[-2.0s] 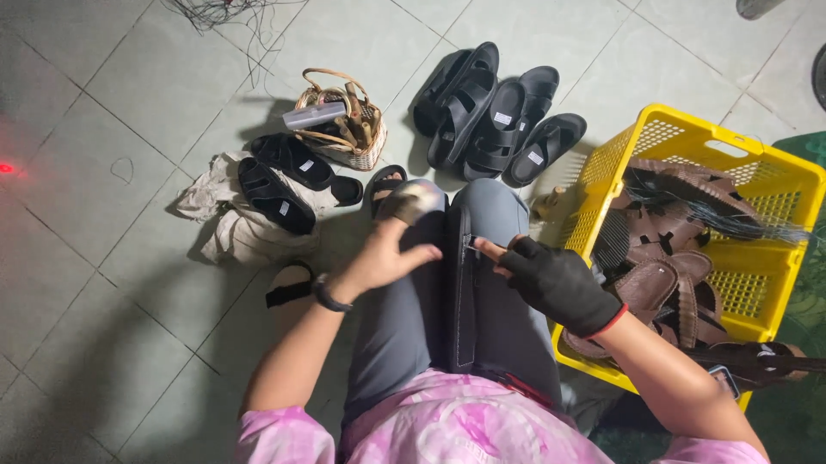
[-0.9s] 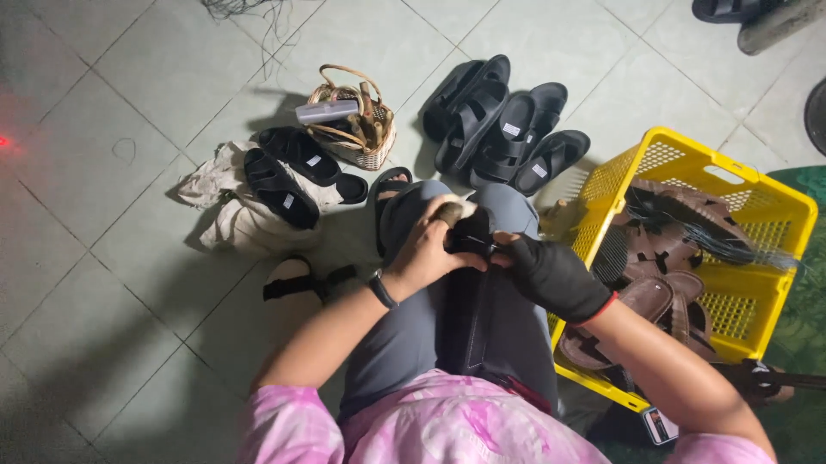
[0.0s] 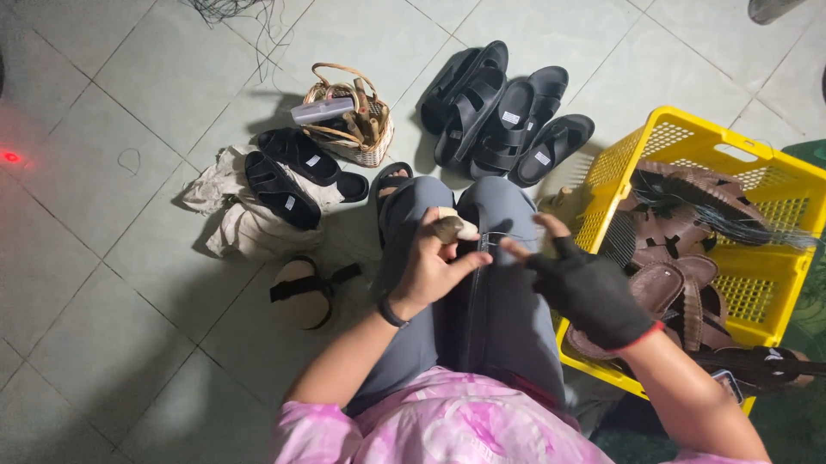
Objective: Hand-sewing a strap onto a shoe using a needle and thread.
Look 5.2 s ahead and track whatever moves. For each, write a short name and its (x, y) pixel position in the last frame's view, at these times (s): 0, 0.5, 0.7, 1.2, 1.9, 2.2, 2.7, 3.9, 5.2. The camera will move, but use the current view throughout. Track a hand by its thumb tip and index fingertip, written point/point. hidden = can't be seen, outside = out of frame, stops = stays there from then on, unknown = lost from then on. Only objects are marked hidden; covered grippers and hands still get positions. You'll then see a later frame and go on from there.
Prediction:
metal sewing needle: (480, 239) (488, 241) (491, 242) (482, 288) (467, 363) (450, 340) (506, 334) hidden (491, 237)
left hand: (488, 252)/(470, 233) (476, 270)/(468, 242) (473, 272)/(468, 247) (460, 261)/(452, 244) (427, 257)/(442, 269) (444, 253)/(439, 244) (444, 246)/(420, 254) (483, 205)/(483, 211) (467, 260)/(444, 255)
right hand: (544, 285)/(514, 242) (496, 288)/(479, 280) (491, 267)/(496, 245) (493, 291)/(498, 262) (466, 389)/(446, 345) (494, 375)/(460, 344) (514, 353)/(489, 321) (529, 260)/(517, 236) (509, 242)/(512, 225)

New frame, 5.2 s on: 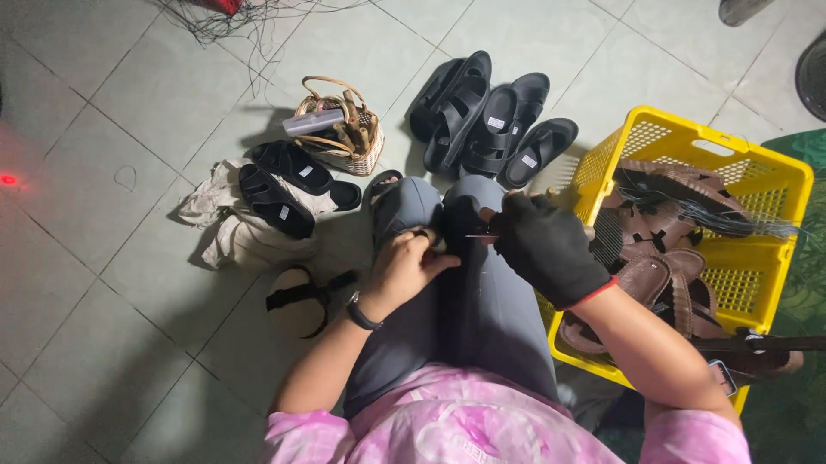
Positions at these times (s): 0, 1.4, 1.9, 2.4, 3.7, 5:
black sandal with stitched sole: (454, 281) (484, 265) (471, 251) (458, 250) (294, 240) (309, 179)
red-handled thread snips: hidden (573, 264) (559, 326) (563, 322) hidden (571, 340)
left hand: (457, 260)/(435, 256) (493, 288)/(465, 228) (488, 310)/(468, 247) (472, 307)/(446, 245) (272, 275)/(283, 249) (329, 247)/(336, 245)
right hand: (497, 241)/(499, 223) (566, 275)/(580, 271) (554, 342)/(569, 342) (552, 338)/(572, 339) (508, 330)/(507, 311) (588, 371)/(599, 334)

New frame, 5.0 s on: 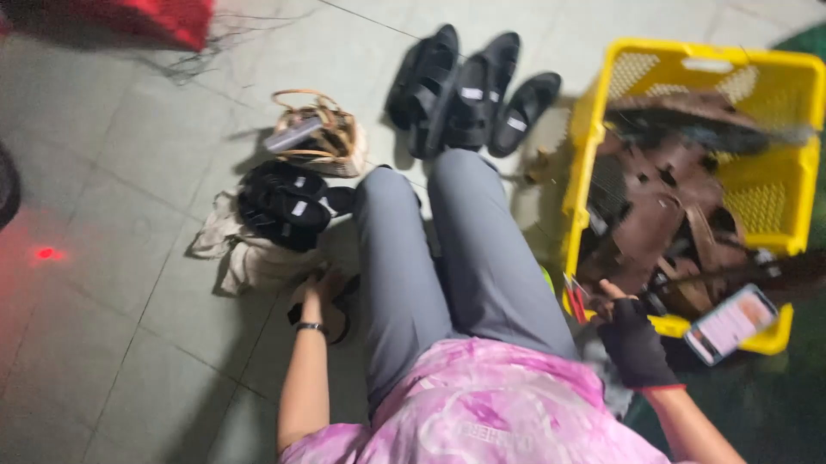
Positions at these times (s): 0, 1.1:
left hand: (322, 265)/(330, 261) (352, 317)/(350, 313)
right hand: (600, 327)/(601, 287) (577, 291)/(599, 294)

